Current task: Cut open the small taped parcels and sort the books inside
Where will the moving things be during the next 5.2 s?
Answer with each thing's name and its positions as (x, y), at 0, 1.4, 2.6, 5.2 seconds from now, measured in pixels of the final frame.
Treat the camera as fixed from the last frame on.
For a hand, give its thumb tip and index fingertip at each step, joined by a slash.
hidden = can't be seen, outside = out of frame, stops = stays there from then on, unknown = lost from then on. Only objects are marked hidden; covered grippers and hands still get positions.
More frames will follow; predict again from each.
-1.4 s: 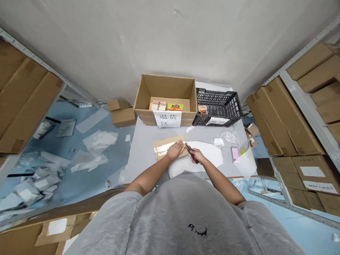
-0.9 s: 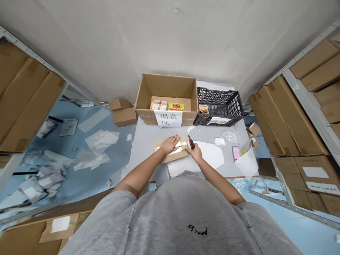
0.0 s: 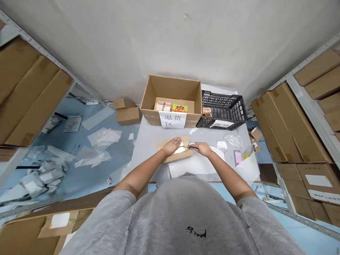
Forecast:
red and black utility knife: (193, 147) (191, 136) (194, 150) (198, 154)
left hand: (179, 146)/(181, 141) (188, 149)/(185, 146) (188, 147)/(188, 147) (165, 146)/(164, 144)
right hand: (192, 148)/(189, 146) (187, 143)/(189, 139) (195, 153)/(194, 150) (185, 144)/(189, 139)

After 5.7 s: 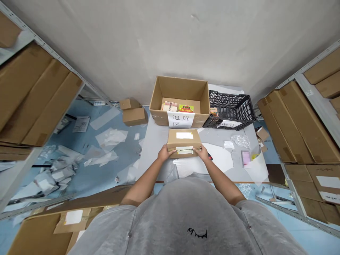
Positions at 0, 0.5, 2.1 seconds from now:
left hand: (176, 150)/(171, 145) (178, 158)/(175, 154) (173, 146)/(175, 147)

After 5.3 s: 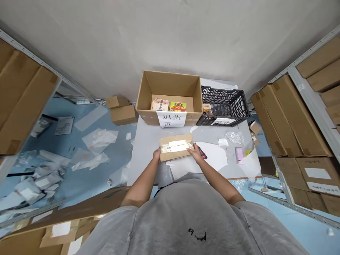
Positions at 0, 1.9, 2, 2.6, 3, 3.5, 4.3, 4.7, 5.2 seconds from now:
small taped cardboard parcel: (176, 147) (177, 143) (176, 144) (182, 146) (182, 146) (183, 145) stops
red and black utility knife: (201, 152) (201, 152) (201, 152) (200, 152) (206, 146) (203, 141) (177, 149) (181, 146) (189, 143)
left hand: (161, 142)/(164, 147) (169, 138)/(161, 134) (179, 139)/(170, 131) (200, 145)/(192, 136) (180, 144)/(165, 138) (175, 146)/(168, 143) (176, 149)/(171, 142) stops
right hand: (186, 148)/(189, 141) (183, 142)/(187, 136) (189, 140)/(190, 137) (200, 156)/(201, 152) (206, 150)/(204, 150) (202, 145)/(200, 140) (177, 148)/(176, 147) (183, 146)/(182, 145) (188, 143)/(187, 142)

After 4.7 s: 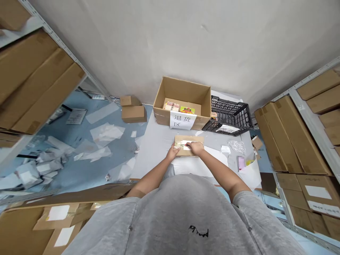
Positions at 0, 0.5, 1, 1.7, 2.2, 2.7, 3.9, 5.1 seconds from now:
red and black utility knife: (188, 145) (196, 143) (184, 144) (206, 145) (215, 143) (206, 146) (203, 153) (205, 136)
left hand: (181, 147)/(177, 140) (181, 146)/(177, 141) (181, 146)/(177, 141) (181, 146)/(176, 142) (179, 147)/(172, 140) (199, 145)/(200, 137) (197, 144)/(198, 138) (201, 152)/(197, 145)
right hand: (189, 146)/(187, 145) (194, 144)/(193, 143) (183, 145)/(183, 145) (206, 147)/(203, 147) (213, 146)/(213, 145) (200, 149)/(204, 146) (201, 148)/(200, 150) (199, 141)/(203, 138)

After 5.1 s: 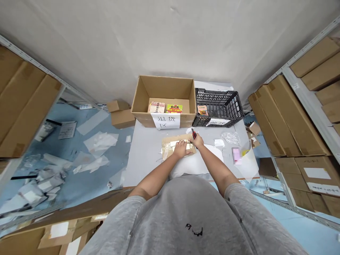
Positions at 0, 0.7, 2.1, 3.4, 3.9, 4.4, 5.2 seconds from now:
small taped cardboard parcel: (178, 146) (178, 148) (177, 148) (170, 153) stops
red and black utility knife: (194, 134) (198, 148) (183, 135) (191, 146) (189, 142) (189, 142) (186, 146)
left hand: (192, 151)/(188, 144) (191, 150)/(189, 145) (169, 145)/(160, 142) (177, 143)/(170, 136) (179, 149)/(174, 137) (178, 148)/(181, 139) (177, 145)/(180, 139)
right hand: (189, 140)/(194, 136) (198, 149)/(196, 146) (183, 139)/(185, 137) (186, 149)/(189, 146) (183, 148)/(188, 144) (186, 146)/(189, 144) (184, 146)/(185, 143)

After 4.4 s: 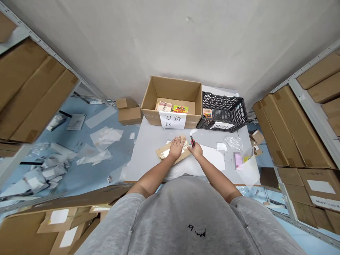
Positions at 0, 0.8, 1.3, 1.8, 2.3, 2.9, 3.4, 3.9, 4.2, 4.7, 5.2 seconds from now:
red and black utility knife: (193, 142) (189, 146) (189, 147) (189, 151) (187, 153) (191, 136) stops
left hand: (181, 147)/(185, 138) (180, 144)/(184, 139) (181, 143)/(184, 139) (181, 143)/(184, 140) (183, 141)/(183, 141) (185, 152)/(183, 141) (172, 140)/(172, 142) (180, 145)/(181, 147) (174, 141)/(174, 146) (180, 145)/(179, 149) (186, 148)/(185, 147)
right hand: (189, 146)/(192, 144) (188, 146)/(188, 143) (188, 146)/(187, 143) (188, 147)/(186, 146) (187, 148)/(185, 146) (185, 143)/(191, 135) stops

